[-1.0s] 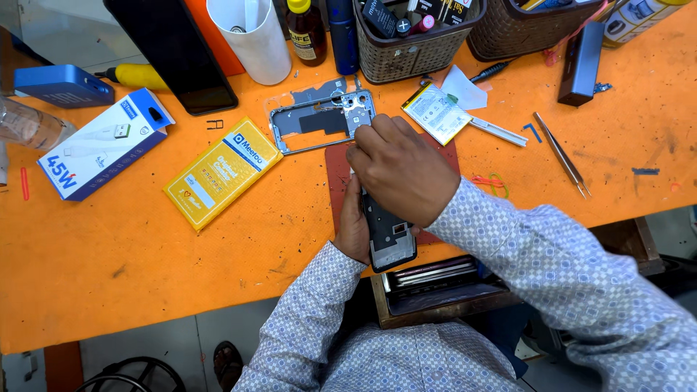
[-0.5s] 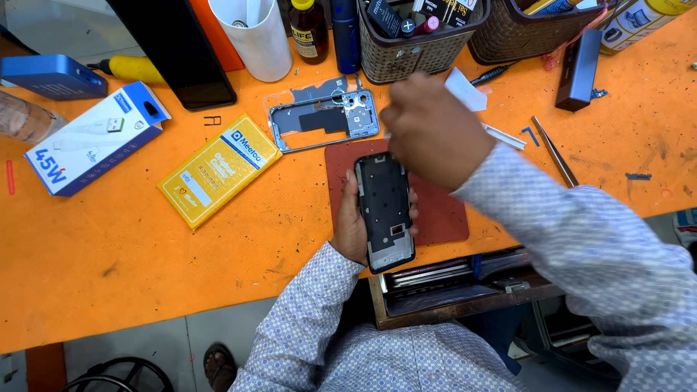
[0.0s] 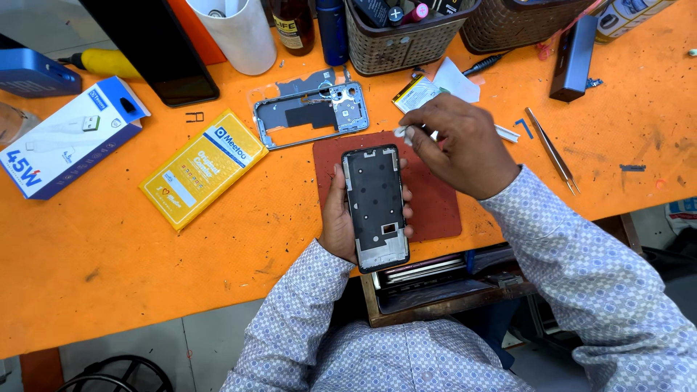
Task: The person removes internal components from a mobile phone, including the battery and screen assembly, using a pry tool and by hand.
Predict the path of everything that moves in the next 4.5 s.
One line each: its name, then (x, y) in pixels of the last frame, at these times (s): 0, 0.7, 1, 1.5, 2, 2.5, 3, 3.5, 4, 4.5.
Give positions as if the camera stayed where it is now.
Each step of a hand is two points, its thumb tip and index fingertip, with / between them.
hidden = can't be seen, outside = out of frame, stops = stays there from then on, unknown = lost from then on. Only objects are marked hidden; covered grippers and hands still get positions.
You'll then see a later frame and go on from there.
black phone chassis: (376, 208) (382, 211) (381, 210) (383, 211) (386, 217) (384, 215) (366, 201) (368, 200) (353, 218) (320, 339)
stained white tissue: (404, 133) (396, 155) (404, 151) (429, 138) (436, 130) (444, 122) (512, 72) stops
left hand: (331, 165)/(401, 161) (344, 166)/(404, 177) (340, 167)/(403, 171) (344, 165)/(413, 169) (352, 170)/(406, 182) (348, 168)/(415, 174) (316, 164)/(387, 150) (316, 162)/(389, 148) (311, 246)/(343, 168) (254, 302)/(328, 239)
right hand: (409, 134)/(408, 125) (400, 169)/(407, 152) (410, 159)/(411, 144) (428, 144)/(434, 136) (384, 164)/(381, 154) (455, 103)/(448, 92) (383, 345)/(363, 318) (410, 269)/(417, 263) (394, 256)/(390, 270) (434, 346)/(447, 324)

